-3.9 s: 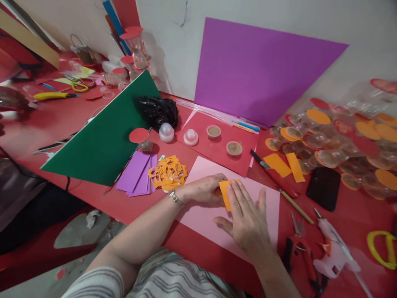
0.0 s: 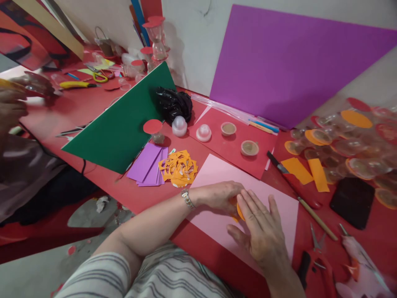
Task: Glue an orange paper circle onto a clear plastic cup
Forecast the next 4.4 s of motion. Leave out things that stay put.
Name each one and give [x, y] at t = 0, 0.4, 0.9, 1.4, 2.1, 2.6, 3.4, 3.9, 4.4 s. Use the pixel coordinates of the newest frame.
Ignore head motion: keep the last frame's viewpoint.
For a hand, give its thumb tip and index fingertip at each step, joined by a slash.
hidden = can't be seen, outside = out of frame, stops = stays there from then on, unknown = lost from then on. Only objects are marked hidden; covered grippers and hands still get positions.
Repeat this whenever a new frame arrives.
clear plastic cup hourglass with orange paper ends: [238, 206] [236, 209] [240, 198] [240, 196] [238, 197] stops
left hand: [243, 218]/[238, 210] [238, 216]/[236, 211] [246, 209]/[244, 198] [239, 204]/[245, 201] [244, 208]/[246, 199] [243, 206]/[248, 200] [238, 203]/[242, 203] [221, 193]/[248, 179] [222, 195]/[252, 181]
right hand: [226, 221]/[240, 194] [227, 222]/[235, 200] [231, 222]/[243, 195] [230, 213]/[239, 194] [230, 212]/[239, 192] [232, 213]/[242, 191] [229, 210]/[242, 186] [234, 209]/[242, 189] [231, 217]/[241, 193]

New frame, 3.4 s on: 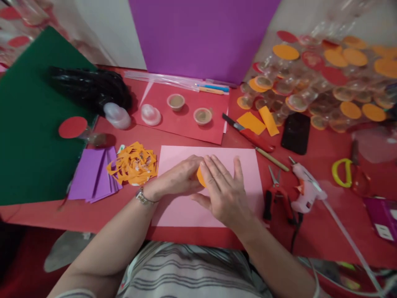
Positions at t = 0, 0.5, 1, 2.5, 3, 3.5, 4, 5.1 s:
clear plastic cup hourglass with orange paper ends: [201, 176] [200, 175] [201, 175] [209, 172] [204, 172] [205, 176] [206, 177] [208, 173]
left hand: [204, 179]/[207, 178] [188, 176]/[207, 152] [190, 177]/[210, 153] [210, 182]/[210, 169] [206, 184]/[212, 171] [210, 186]/[213, 171] [184, 173]/[199, 153] [211, 182]/[216, 154]
right hand: [192, 191]/[199, 163] [195, 189]/[199, 165] [195, 197]/[200, 170] [215, 187]/[216, 162] [203, 187]/[202, 163] [206, 192]/[207, 168] [246, 185]/[244, 160] [233, 184]/[230, 165]

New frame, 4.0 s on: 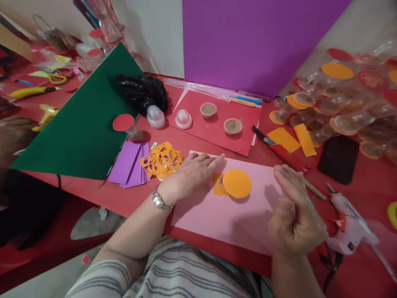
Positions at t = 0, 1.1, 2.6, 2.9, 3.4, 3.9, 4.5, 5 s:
left hand: [207, 176]/[225, 159] [235, 190]/[244, 163] [233, 195]/[245, 168] [235, 196]/[246, 170] [232, 195]/[242, 177] [231, 192]/[238, 177] [230, 189]/[231, 177] [231, 186]/[230, 178]
right hand: [279, 201]/[281, 174] [262, 197]/[267, 176] [236, 195]/[234, 175] [231, 196]/[229, 176] [235, 199]/[233, 178] [230, 195]/[228, 178] [230, 194]/[229, 180] [238, 198]/[237, 179]

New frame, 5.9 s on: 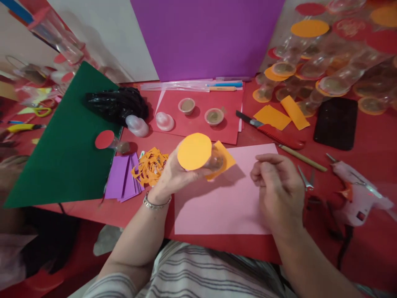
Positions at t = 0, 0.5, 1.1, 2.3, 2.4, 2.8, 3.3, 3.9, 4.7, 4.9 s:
clear plastic cup hourglass with orange paper ends: [207, 156] [229, 176] [223, 180] [221, 178] [222, 177] [222, 178] [230, 175] [228, 176] [231, 175] [228, 177]
left hand: [216, 174]/[208, 151] [229, 183]/[232, 169] [199, 173]/[200, 164] [203, 164]/[205, 163] [204, 165]/[206, 163] [206, 167]/[210, 167] [207, 171]/[213, 168] [208, 174]/[213, 169] [210, 176]/[215, 168] [211, 177]/[214, 169]
right hand: [259, 163]/[255, 162] [263, 183]/[257, 159] [225, 182]/[230, 152] [237, 190]/[223, 179] [236, 187]/[223, 181] [234, 187]/[231, 166] [223, 183]/[241, 148] [226, 184]/[234, 152] [229, 180]/[241, 148] [225, 180]/[234, 151]

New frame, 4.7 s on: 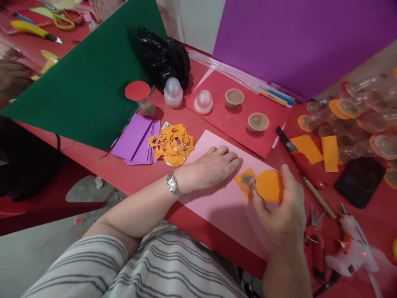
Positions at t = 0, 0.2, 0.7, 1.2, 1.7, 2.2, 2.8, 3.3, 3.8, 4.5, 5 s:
clear plastic cup hourglass with orange paper ends: [257, 184] [253, 184] [251, 183] [248, 183] [252, 184] [254, 183] [255, 184] [255, 184] [253, 184] [256, 183] [264, 184]
left hand: [230, 175]/[236, 169] [230, 176]/[235, 171] [228, 176]/[234, 171] [228, 177]/[235, 168] [229, 179]/[237, 170] [230, 183]/[239, 169] [228, 184]/[236, 171] stops
right hand: [250, 187]/[286, 164] [247, 186]/[276, 163] [235, 195]/[264, 171] [232, 192]/[254, 169] [244, 197]/[274, 174] [257, 193]/[260, 184] [259, 191]/[261, 182] [257, 192]/[267, 177] [239, 189]/[266, 165] [246, 184]/[293, 161] [255, 183]/[307, 165]

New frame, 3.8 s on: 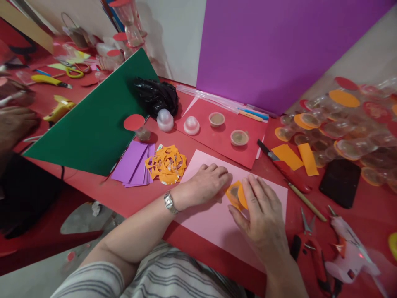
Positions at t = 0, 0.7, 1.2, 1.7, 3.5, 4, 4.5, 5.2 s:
clear plastic cup hourglass with orange paper ends: [240, 195] [243, 194] [252, 194] [257, 196] [229, 183] [228, 182] [229, 184] [230, 185]
pink hot glue gun: [349, 252] [349, 252] [349, 252] [349, 252] [349, 252] [346, 243] [384, 271] [270, 219]
left hand: [221, 198]/[228, 181] [220, 199]/[229, 180] [222, 201]/[232, 179] [247, 212]/[252, 174] [230, 190]/[231, 181] [233, 191]/[234, 179] [230, 194]/[230, 182] [235, 199]/[228, 179]
right hand: [231, 201]/[247, 177] [236, 195]/[268, 171] [245, 194]/[283, 173] [244, 201]/[299, 184] [360, 243]/[352, 246] [339, 250]/[340, 264] [369, 274]/[373, 293] [267, 235]/[274, 219]

